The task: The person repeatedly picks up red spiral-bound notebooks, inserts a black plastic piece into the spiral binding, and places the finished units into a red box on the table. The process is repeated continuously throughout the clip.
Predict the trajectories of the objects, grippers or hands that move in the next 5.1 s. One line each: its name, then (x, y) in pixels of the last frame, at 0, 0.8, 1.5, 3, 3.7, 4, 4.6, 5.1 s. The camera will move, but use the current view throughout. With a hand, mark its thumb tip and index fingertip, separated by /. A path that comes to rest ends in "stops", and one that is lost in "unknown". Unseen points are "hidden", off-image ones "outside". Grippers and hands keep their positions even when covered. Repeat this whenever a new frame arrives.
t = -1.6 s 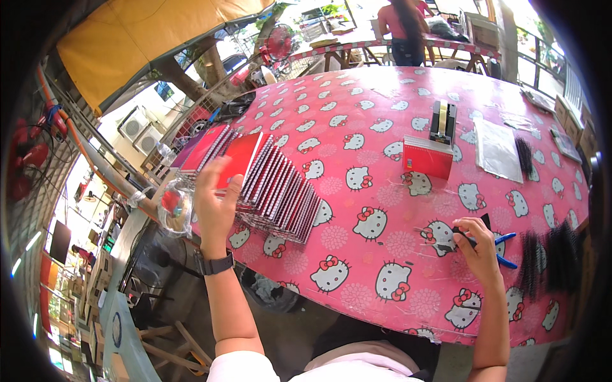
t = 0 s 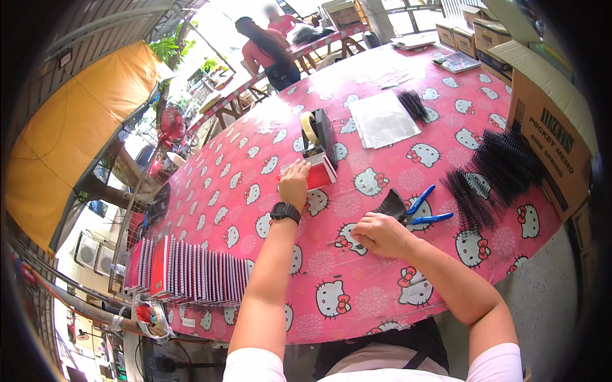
red pocket notebook: (312, 177) (309, 215) (344, 244) (336, 253) (328, 254) (330, 255) (345, 261) (342, 262)
curved black plastic piece: (390, 207) (390, 207) (390, 207) (390, 207) (390, 214) (386, 209) (369, 243) (353, 249)
black spiral coil: hidden hidden (474, 179) (370, 243) (375, 259) (376, 265) (376, 261) (360, 262)
left hand: (306, 171)/(306, 165) (300, 217)/(301, 201) (334, 247)/(343, 230) (342, 250)/(342, 245) (356, 258)/(351, 251) (356, 259)/(352, 254) (343, 263)/(338, 255) (345, 265)/(329, 229)
right hand: (355, 238)/(356, 236) (382, 201)/(382, 197) (466, 166)/(466, 155) (368, 250)/(361, 241) (385, 234)/(389, 196) (381, 225)/(388, 199) (366, 251)/(360, 245) (352, 253)/(347, 249)

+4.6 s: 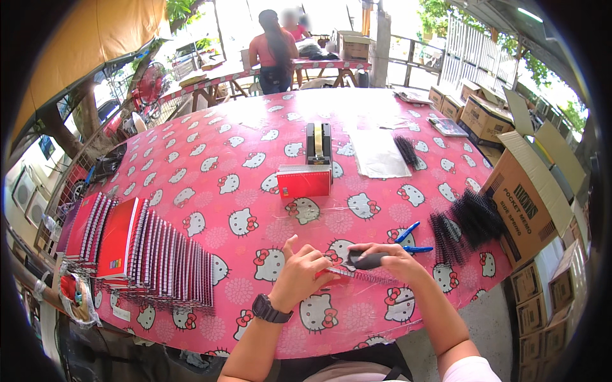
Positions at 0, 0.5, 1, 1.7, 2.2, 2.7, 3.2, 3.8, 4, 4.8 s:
red pocket notebook: (328, 274) (327, 274) (321, 266) (326, 276) (338, 273) (345, 274) (311, 269) (116, 234) stops
curved black plastic piece: (366, 259) (354, 262) (341, 250) (332, 253) (350, 231) (350, 231) (350, 231) (343, 240) (347, 238) (350, 233)
black spiral coil: (368, 277) (355, 275) (339, 270) (337, 276) (341, 251) (346, 252) (320, 255) (131, 235) hidden hidden
left hand: (332, 275)/(331, 266) (335, 277)/(331, 238) (300, 256)/(300, 247) (303, 254)/(308, 240) (323, 248)/(323, 238) (337, 253)/(334, 247) (281, 247)/(273, 242) (125, 181)/(125, 168) (178, 156)/(185, 140) (299, 178)/(299, 172)
right hand: (368, 264)/(356, 260) (358, 265)/(344, 261) (340, 252)/(329, 248) (337, 255)/(329, 246) (336, 259)/(339, 240) (343, 252)/(348, 244) (354, 239)/(349, 226) (347, 239)/(345, 230) (345, 241)/(344, 234) (339, 242)/(341, 237)

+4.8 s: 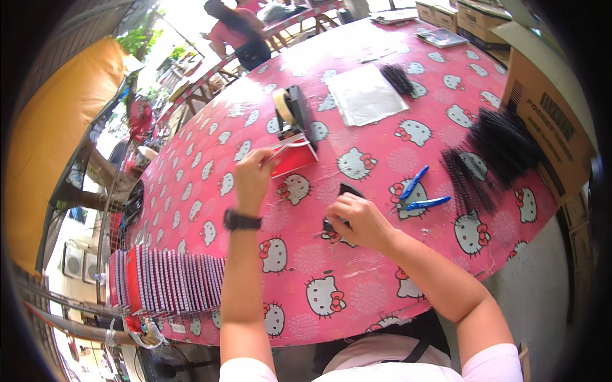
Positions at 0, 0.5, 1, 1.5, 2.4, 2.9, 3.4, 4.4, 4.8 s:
red pocket notebook: (290, 158) (327, 251) (327, 253) (334, 248) (332, 252) (327, 256) (326, 260) (335, 264) (338, 264)
curved black plastic piece: (344, 204) (341, 209) (341, 209) (341, 209) (341, 209) (341, 209) (347, 208) (365, 248) (352, 252)
black spiral coil: hidden hidden hidden (464, 169) (386, 236) (375, 246) (380, 255) (370, 272) (353, 267)
left hand: (275, 161)/(273, 155) (323, 251)/(321, 235) (329, 250)/(328, 235) (341, 248)/(340, 234) (340, 250)/(340, 245) (349, 257)/(345, 245) (354, 262)/(349, 252) (339, 268)/(331, 260) (344, 266)/(334, 241)
right hand: (332, 218)/(333, 212) (330, 241)/(321, 215) (372, 206)/(374, 189) (465, 162)/(468, 155) (374, 242)/(367, 234) (362, 253)/(350, 223) (354, 225)/(355, 184) (373, 258)/(370, 248) (367, 254)/(363, 246)

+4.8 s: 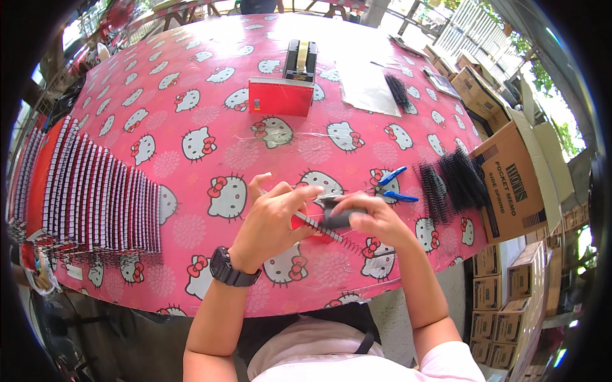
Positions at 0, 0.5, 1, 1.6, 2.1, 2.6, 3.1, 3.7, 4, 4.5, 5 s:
red pocket notebook: (308, 227) (304, 215) (308, 219) (308, 219) (300, 218) (317, 225) (139, 186) (44, 168) stops
red pocket notebook: (280, 99) (280, 99) (280, 99) (280, 99) (280, 99) (280, 99) (280, 99) (280, 99) (280, 99) (280, 102) (280, 124)
curved black plastic piece: (340, 216) (333, 204) (329, 188) (332, 177) (330, 173) stops
black spiral coil: (330, 234) (330, 223) (322, 219) (318, 209) (308, 189) (320, 192) (126, 148) (54, 165) hidden hidden hidden
left hand: (315, 231)/(321, 199) (285, 207)/(286, 186) (279, 196)/(281, 182) (280, 194)/(284, 179) (284, 187)/(285, 178) (305, 193)/(299, 186) (57, 192)/(52, 176) (57, 199)/(44, 185) (195, 128)/(194, 113) (274, 94)/(272, 83) (258, 124)/(259, 110)
right hand: (358, 222)/(340, 216) (348, 208)/(332, 202) (338, 188)/(324, 190) (314, 194)/(327, 161) (297, 192)/(298, 174) (310, 194)/(316, 187) (354, 151)/(339, 133) (304, 180)/(303, 172) (282, 203)/(281, 197) (273, 212)/(275, 205) (305, 178)/(307, 172)

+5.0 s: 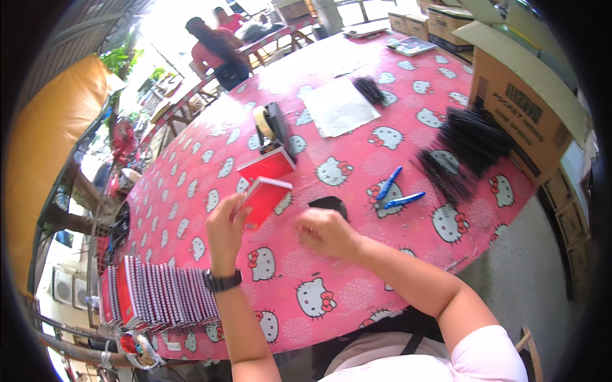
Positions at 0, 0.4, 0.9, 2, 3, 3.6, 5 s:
red pocket notebook: (263, 202) (298, 251) (296, 249) (299, 251) (296, 263) (315, 259) (341, 250)
curved black plastic piece: (330, 209) (330, 209) (330, 209) (330, 209) (313, 218) (336, 233) (357, 233)
black spiral coil: hidden (442, 167) (387, 181) (328, 233) (346, 264) (340, 257) (351, 251)
left hand: (248, 210)/(242, 201) (289, 255)/(291, 246) (299, 248)/(294, 239) (306, 248)/(298, 241) (321, 265)/(314, 258) (311, 261)/(301, 257) (322, 248)/(317, 240)
right hand: (300, 232)/(300, 226) (411, 170)/(415, 158) (380, 176)/(376, 170) (331, 236)/(317, 224) (322, 242)/(313, 204) (341, 240)/(338, 230) (370, 237)/(364, 227)

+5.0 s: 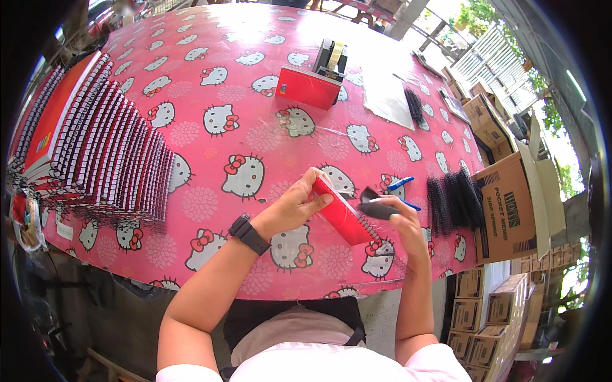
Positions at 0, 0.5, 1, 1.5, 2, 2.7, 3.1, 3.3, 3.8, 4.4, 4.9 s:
red pocket notebook: (341, 211) (343, 215) (344, 218) (336, 210) (329, 207) (317, 199) (323, 203) (303, 199) (44, 93) (55, 102) (55, 102)
curved black plastic piece: (376, 206) (375, 206) (373, 192) (367, 199) (350, 187) (362, 166) stops
black spiral coil: (359, 218) (366, 227) (356, 216) (345, 204) (338, 201) (328, 187) (327, 180) (319, 180) (70, 90) hidden hidden
left hand: (332, 198)/(327, 187) (337, 204)/(329, 186) (337, 199)/(330, 182) (322, 190)/(323, 182) (307, 184)/(314, 176) (301, 187)/(303, 176) (321, 187)/(312, 176) (290, 178)/(283, 167) (83, 25)/(90, 30) (308, 87)/(317, 79) (306, 90)/(303, 80)
right hand: (391, 217)/(374, 205) (388, 215)/(376, 205) (397, 201)/(371, 189) (385, 207)/(361, 196) (368, 194)/(350, 185) (317, 191)/(326, 175) (332, 185)/(334, 175) (325, 190)/(329, 158) (339, 160)/(331, 152) (300, 182)/(300, 179) (295, 183)/(298, 181)

